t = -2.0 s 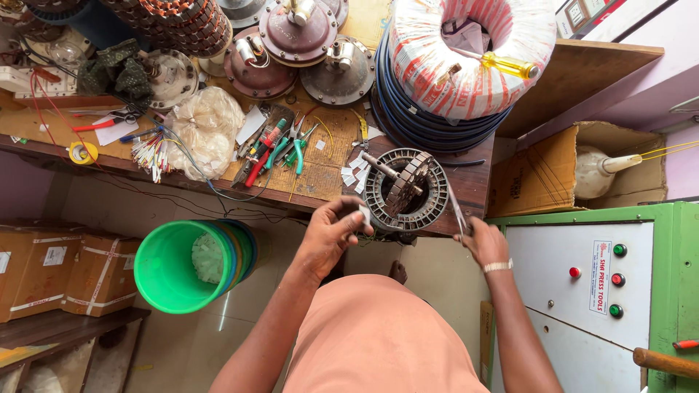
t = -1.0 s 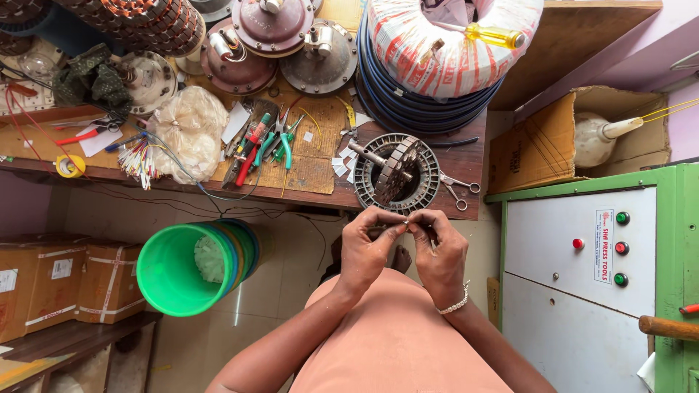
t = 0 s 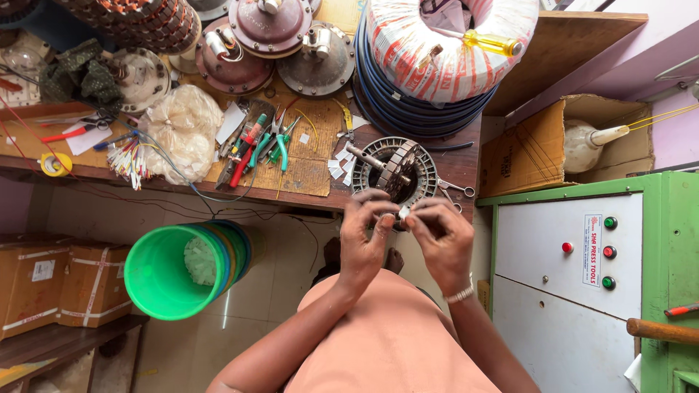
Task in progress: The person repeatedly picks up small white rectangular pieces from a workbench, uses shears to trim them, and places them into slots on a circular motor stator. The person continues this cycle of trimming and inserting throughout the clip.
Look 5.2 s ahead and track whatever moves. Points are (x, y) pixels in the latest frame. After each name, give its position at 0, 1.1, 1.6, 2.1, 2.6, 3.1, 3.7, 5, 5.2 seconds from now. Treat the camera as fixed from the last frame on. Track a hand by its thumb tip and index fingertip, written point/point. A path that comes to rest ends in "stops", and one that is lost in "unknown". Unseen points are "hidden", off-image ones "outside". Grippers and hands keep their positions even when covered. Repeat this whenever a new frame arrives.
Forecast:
steel shears: (448, 187) (448, 187) (448, 187) (448, 187) (448, 187) (448, 187) (448, 187) (455, 212) (463, 213)
small white insulation piece: hidden hidden hidden hidden (332, 152) (374, 203) (378, 214) (383, 214) (394, 211)
left hand: (393, 217)/(392, 208) (391, 196)/(387, 163) (392, 197)/(391, 166) (320, 181)/(319, 172) (331, 154)/(330, 146) (362, 203)/(366, 193) (384, 219)/(386, 211) (378, 213)/(378, 198) (393, 207)/(389, 193)
right hand: (408, 217)/(412, 213) (402, 178)/(406, 171) (406, 180)/(407, 174) (483, 229)/(478, 228) (517, 234)/(510, 233) (394, 218)/(390, 205) (389, 224)/(399, 193) (450, 243)/(475, 213) (455, 242)/(450, 230)

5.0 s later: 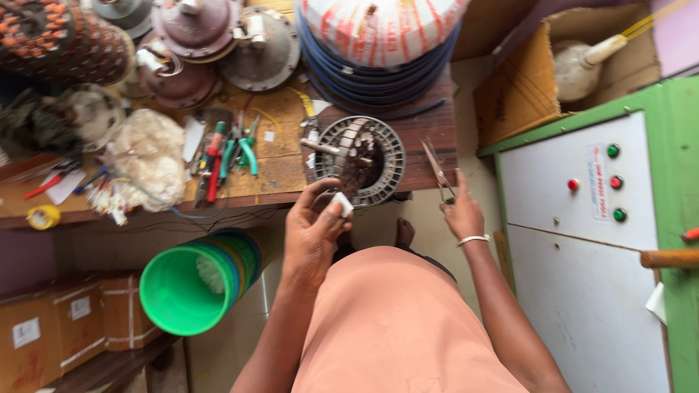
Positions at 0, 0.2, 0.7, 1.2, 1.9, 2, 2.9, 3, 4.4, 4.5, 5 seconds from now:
steel shears: (439, 175) (443, 177) (377, 227) (358, 220) (350, 225) (349, 225) (343, 231) (343, 231) (426, 187) (428, 195) (422, 197)
small white insulation piece: (343, 204) (352, 199) (357, 188) (332, 178) (324, 185) (323, 187) (315, 199) (315, 199) (354, 229) (352, 228) (358, 219)
left hand: (337, 204)/(336, 188) (349, 195)/(344, 181) (358, 186)/(359, 161) (332, 178)/(337, 165) (323, 185)/(327, 174) (322, 187)/(326, 176) (310, 195)/(317, 188) (310, 198)/(317, 190) (352, 233)/(353, 223) (352, 235)/(352, 223) (349, 229)/(349, 217)
right hand: (442, 207)/(461, 170) (440, 208)/(435, 196) (389, 299)/(358, 269) (366, 279)/(349, 258) (361, 287)/(347, 267) (362, 290)/(348, 270) (363, 298)/(359, 278) (364, 298)/(360, 278) (365, 232)/(368, 212) (365, 234)/(368, 216) (359, 224)/(368, 211)

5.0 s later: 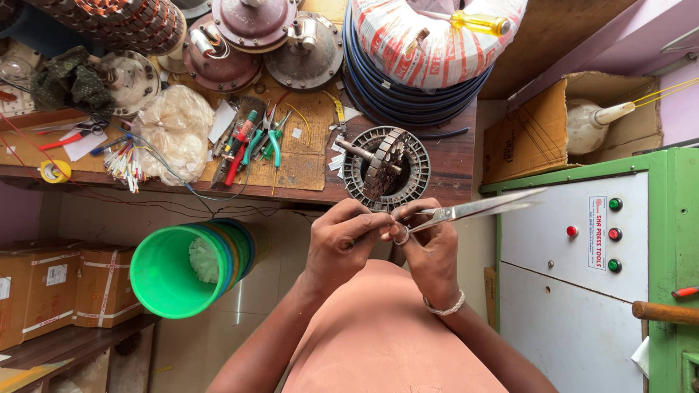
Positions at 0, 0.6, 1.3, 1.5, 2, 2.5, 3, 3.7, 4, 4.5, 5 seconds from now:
steel shears: (459, 212) (368, 245) (366, 230) (365, 230) (365, 225) (362, 229) (357, 231) (356, 233) (360, 234) (454, 199) (439, 183)
small white insulation piece: (393, 222) (360, 207) (359, 193) (358, 191) (356, 190) (354, 193) (349, 199) (347, 201) (350, 203) (318, 200) (357, 221)
left hand: (383, 229)/(388, 217) (357, 202)/(368, 185) (354, 189)/(365, 180) (353, 188)/(363, 179) (351, 187)/(359, 177) (342, 188)/(356, 180) (342, 197)/(350, 191) (337, 196)/(346, 189) (340, 198)/(348, 190) (314, 201)/(311, 190) (351, 224)/(344, 211)
right hand: (392, 227)/(402, 216) (397, 306)/(356, 274) (384, 291)/(355, 258) (381, 291)/(353, 257) (372, 288)/(358, 260) (369, 290)/(361, 269) (372, 296)/(364, 271) (372, 291)/(368, 271) (377, 287)/(375, 274) (453, 230)/(474, 213) (446, 179)/(450, 169)

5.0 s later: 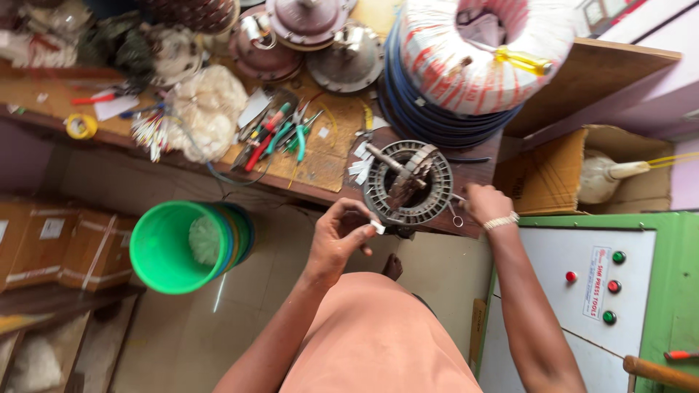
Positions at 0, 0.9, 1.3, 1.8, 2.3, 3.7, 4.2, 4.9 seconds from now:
small white insulation piece: (377, 227) (413, 251) (416, 235) (412, 236) (413, 239) hidden hidden hidden
left hand: (370, 229)/(366, 215) (407, 254)/(408, 246) (408, 240)/(404, 239) (406, 238)/(404, 237) (413, 258)/(416, 242) (409, 199)/(409, 165) (412, 200)/(412, 163) (329, 172)/(327, 167)
right hand: (461, 203)/(467, 194) (416, 261)/(418, 251) (418, 238)/(425, 227) (419, 234)/(420, 228) (416, 239)/(412, 239) (424, 179)/(429, 179) (427, 182)/(434, 176) (476, 227)/(478, 222)

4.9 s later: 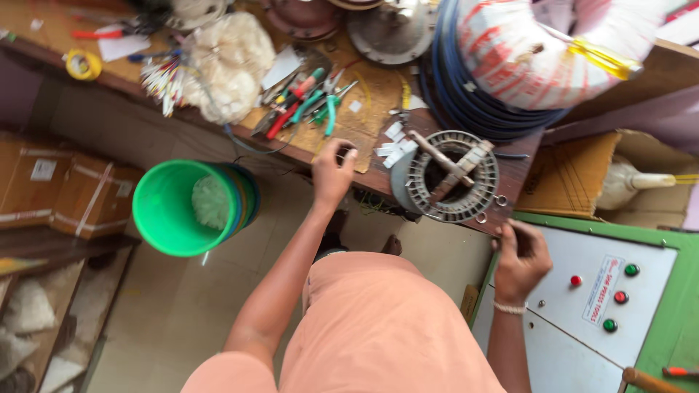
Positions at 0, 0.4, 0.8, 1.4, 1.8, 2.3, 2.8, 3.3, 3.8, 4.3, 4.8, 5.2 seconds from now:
steel shears: (493, 206) (493, 206) (493, 206) (493, 206) (493, 206) (486, 203) (473, 215) (485, 254) (470, 245) (461, 239) (449, 239) (447, 238)
small white insulation piece: hidden hidden hidden (419, 202) (437, 222) (438, 231) (440, 222) (493, 216) (471, 199) (457, 197) (450, 203) (447, 203)
left hand: (355, 150)/(353, 144) (381, 151)/(376, 142) (383, 154)/(385, 127) (413, 205)/(414, 187) (434, 222)/(435, 212) (434, 226)/(439, 222) (438, 219)/(433, 207) (494, 214)/(491, 182) (473, 198)/(478, 192) (461, 194)/(462, 192) (452, 192)/(452, 193) (449, 195)/(451, 193)
right hand: (507, 226)/(510, 222) (509, 244)/(509, 241) (494, 246)/(488, 241) (423, 206)/(424, 196) (436, 224)/(436, 218) (482, 215)/(496, 206) (472, 244)/(499, 222) (500, 320)/(439, 278) (468, 303)/(427, 261) (456, 300)/(429, 277) (444, 304)/(428, 286) (443, 301)/(428, 286)

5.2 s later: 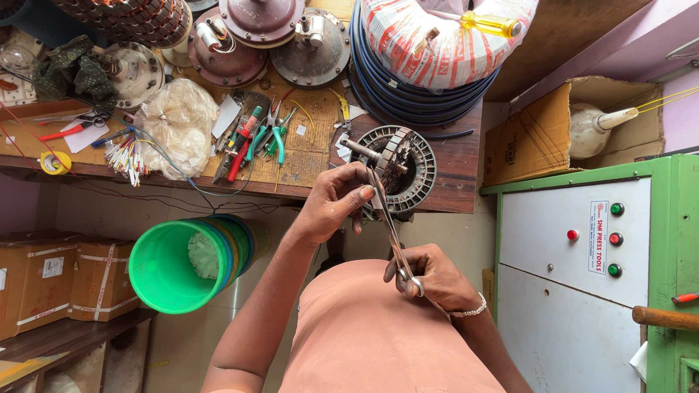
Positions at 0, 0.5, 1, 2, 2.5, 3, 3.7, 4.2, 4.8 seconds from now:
steel shears: (391, 229) (401, 238) (463, 202) (398, 215) (391, 228) (378, 230) (372, 234) stops
small white insulation piece: (375, 198) (377, 196) (396, 223) (374, 196) (364, 194) (362, 193) (353, 201) stops
left hand: (371, 190)/(377, 187) (368, 185)/(375, 183) (390, 225)/(394, 190) (373, 197)/(367, 190) (362, 194)/(369, 162) (360, 195)/(367, 182) (351, 202)/(359, 191) (344, 195)/(350, 190) (344, 194)/(351, 190)
right hand: (398, 290)/(391, 279) (401, 282)/(405, 277) (405, 232)/(410, 208) (398, 272)/(367, 245) (403, 294)/(367, 266) (396, 294)/(359, 269) (390, 302)/(368, 282) (383, 302)/(373, 283) (380, 299)/(377, 283)

